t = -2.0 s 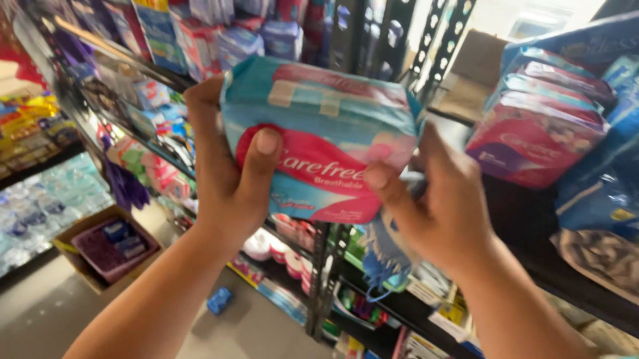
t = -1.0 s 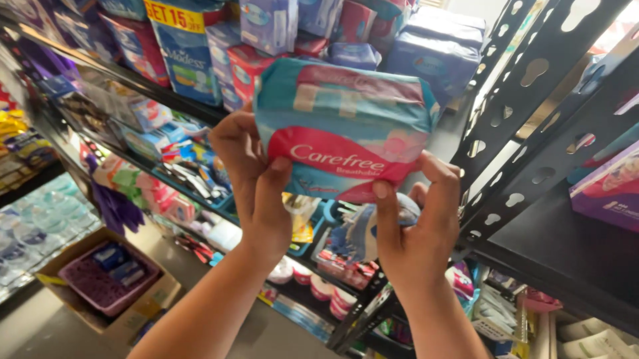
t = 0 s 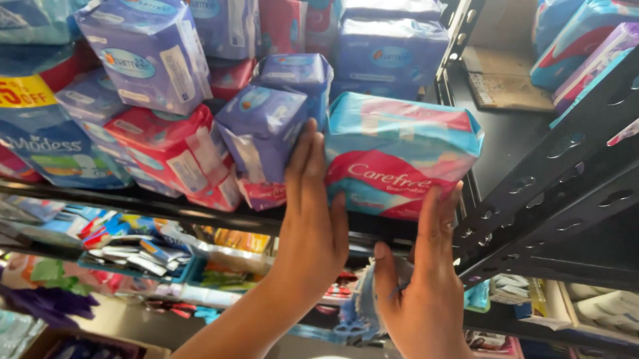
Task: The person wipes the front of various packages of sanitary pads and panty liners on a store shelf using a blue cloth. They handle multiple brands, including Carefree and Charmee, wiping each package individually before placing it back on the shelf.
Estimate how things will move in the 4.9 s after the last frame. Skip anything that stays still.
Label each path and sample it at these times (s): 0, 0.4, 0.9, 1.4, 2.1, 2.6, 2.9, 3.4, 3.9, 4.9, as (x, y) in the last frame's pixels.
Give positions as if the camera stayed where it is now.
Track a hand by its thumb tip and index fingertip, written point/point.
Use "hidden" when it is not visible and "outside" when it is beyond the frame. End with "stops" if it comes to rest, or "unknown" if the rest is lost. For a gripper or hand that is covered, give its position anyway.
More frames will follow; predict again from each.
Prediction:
teal Carefree Breathable pack: (399, 160) (393, 152) (413, 126) (427, 118) (438, 87) (435, 89) (435, 89) (433, 88) (400, 84) (422, 99)
blue and beige frayed cloth: (369, 299) (357, 293) (351, 240) (341, 236) (341, 215) hidden hidden hidden hidden (354, 185)
left hand: (337, 194)/(315, 138) (340, 223)/(349, 159) (363, 150)/(367, 99) (378, 132)/(384, 91) (402, 82)/(411, 47) (393, 78)/(409, 37) (393, 74)/(411, 34) (386, 64)/(402, 22) (382, 44)/(399, 10) (361, 65)/(376, 40)
right hand: (380, 248)/(445, 188) (370, 244)/(422, 183) (368, 171)/(393, 116) (356, 184)/(374, 151) (353, 150)/(372, 103) (340, 158)/(360, 103) (333, 166)/(361, 110) (334, 160)/(358, 100) (348, 122)/(376, 57) (356, 124)/(371, 118)

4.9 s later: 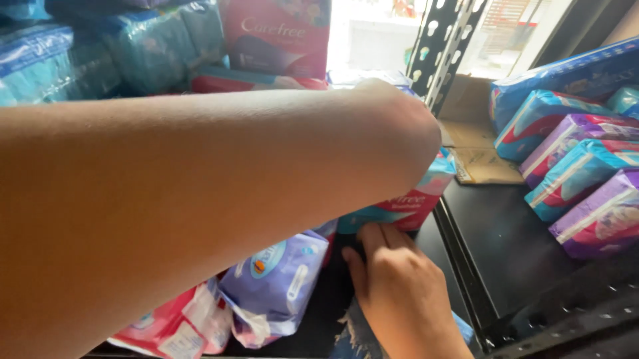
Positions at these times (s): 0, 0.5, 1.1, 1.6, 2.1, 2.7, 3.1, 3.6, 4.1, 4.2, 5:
teal Carefree Breathable pack: (409, 201) (446, 193) (540, 212) stops
pink and purple Carefree Super Dry pack: (601, 217) (601, 217) (601, 217) (601, 217) (601, 217) (601, 217) (601, 217) (601, 217) outside outside outside
blue and beige frayed cloth: (357, 334) outside outside outside outside outside outside outside outside outside outside
left hand: (351, 188)/(364, 161) (378, 263)/(396, 226) unknown
right hand: (352, 254)/(368, 245) (375, 293)/(377, 257) outside outside outside outside outside outside outside outside outside

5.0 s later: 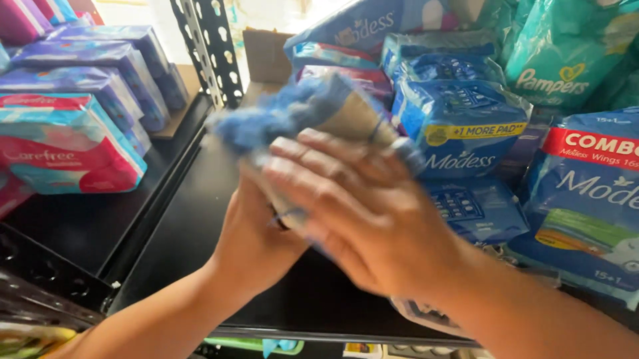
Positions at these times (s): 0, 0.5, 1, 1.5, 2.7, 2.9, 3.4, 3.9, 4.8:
pink and purple Carefree Super Dry pack: (285, 204) (383, 124) (304, 189) (305, 118) (261, 112) (212, 111) (294, 85) (338, 243) (314, 223)
blue and beige frayed cloth: (305, 125) (307, 133) (334, 101) (264, 163) (378, 136) (322, 203) (295, 222) (367, 119) (352, 157)
left hand: (324, 213)/(287, 147) (314, 226)/(306, 181) (300, 196)/(258, 146) (208, 169)/(240, 152) (235, 161)/(275, 136) (239, 170)/(283, 144) (267, 224)/(298, 206) (306, 266)/(345, 156) (342, 266)/(140, 184)
right hand: (301, 226)/(283, 170) (283, 252)/(248, 194) (366, 146)/(371, 98) (283, 251)/(251, 203) (341, 178)/(421, 116) (331, 231)/(337, 216) (333, 306)/(294, 204) (419, 146)/(360, 106) (357, 156)/(333, 137)

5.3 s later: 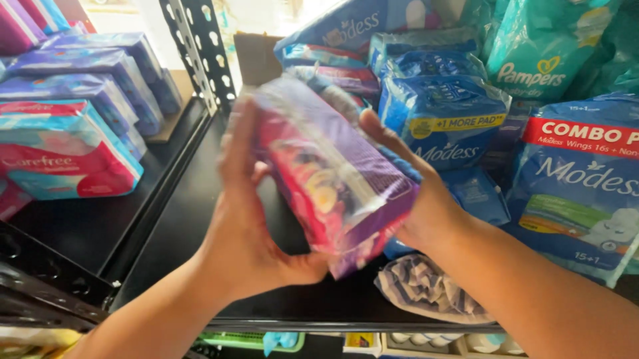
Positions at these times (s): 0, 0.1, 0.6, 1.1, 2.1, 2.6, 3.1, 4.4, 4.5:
pink and purple Carefree Super Dry pack: (329, 175) (350, 205) (191, 102) (275, 124) (266, 114) (244, 135) (124, 310) outside outside
blue and beige frayed cloth: (374, 140) (358, 116) (278, 164) (376, 100) (401, 89) (377, 136) (332, 300) outside outside
left hand: (333, 252)/(224, 114) (340, 265)/(275, 119) (212, 156)/(238, 105) (268, 177)/(229, 100) (227, 146)/(211, 107) (196, 177)/(165, 117) outside/(4, 315) outside outside
right hand: (375, 115)/(319, 119) (395, 104)/(323, 114) (281, 245)/(301, 116) (372, 154)/(364, 117) (393, 104)/(376, 64) (318, 210)/(384, 80) outside/(329, 256) outside outside

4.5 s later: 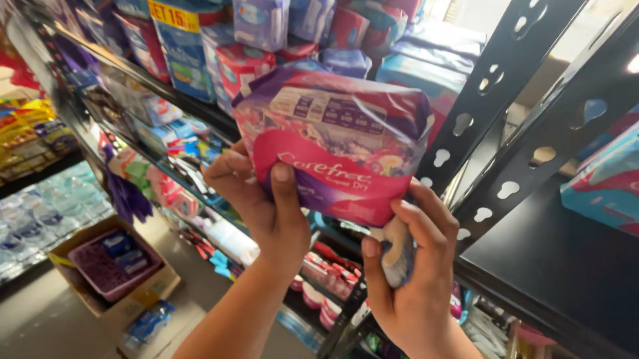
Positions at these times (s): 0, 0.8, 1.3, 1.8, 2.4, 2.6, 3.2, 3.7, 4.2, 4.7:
pink and purple Carefree Super Dry pack: (332, 148) (380, 134) (412, 136) (416, 128) (410, 123) (413, 119) (427, 107) (429, 102) (415, 125) (415, 125)
blue and beige frayed cloth: (395, 251) (349, 180) (367, 161) (356, 152) hidden hidden hidden (349, 162) (334, 138) (457, 268)
left hand: (281, 171)/(252, 169) (311, 139)/(294, 119) (342, 139)/(351, 121) (349, 148)/(367, 112) (351, 147)/(365, 103) (355, 143)/(367, 99) (368, 111)/(379, 66) (378, 99)/(383, 73) (349, 117)/(360, 66) (453, 234)/(466, 206)
right hand: (372, 236)/(404, 201) (341, 181)/(385, 151) (357, 168)/(398, 133) (355, 161)/(382, 123) (359, 151)/(377, 109) (355, 148)/(376, 106) (361, 122)/(380, 85) (367, 110)/(395, 76) (362, 133)/(361, 68) (497, 226)/(528, 164)

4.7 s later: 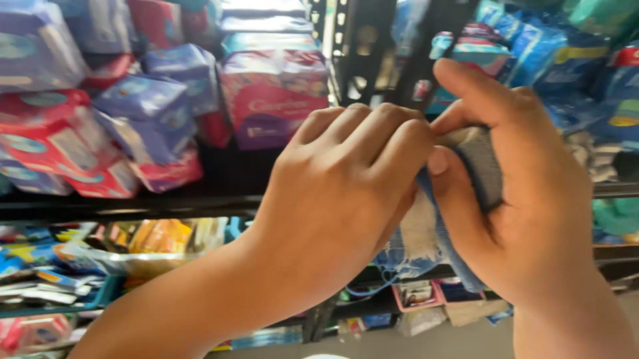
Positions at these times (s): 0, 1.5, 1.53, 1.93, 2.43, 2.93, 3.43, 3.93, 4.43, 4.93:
teal Carefree Breathable pack: (469, 68) (469, 68) (469, 68) (469, 68) (446, 81) (447, 82) (446, 86) (460, 79) (492, 30) (496, 18)
blue and beige frayed cloth: (439, 204) (559, 25) (557, 23) (548, 5) (521, 23) (523, 23) (520, 24) (552, 0) outside outside
left hand: (414, 175)/(424, 140) outside outside (488, 47)/(458, 2) (468, 72)/(451, 31) (481, 76)/(458, 36) (470, 76)/(460, 33) (532, 58)/(503, 19) (581, 15)/outside outside
right hand: (444, 146)/(453, 72) outside outside (558, 13)/outside (523, 44)/(514, 29) (529, 49)/(516, 30) (522, 55)/(510, 33) (583, 16)/outside outside outside

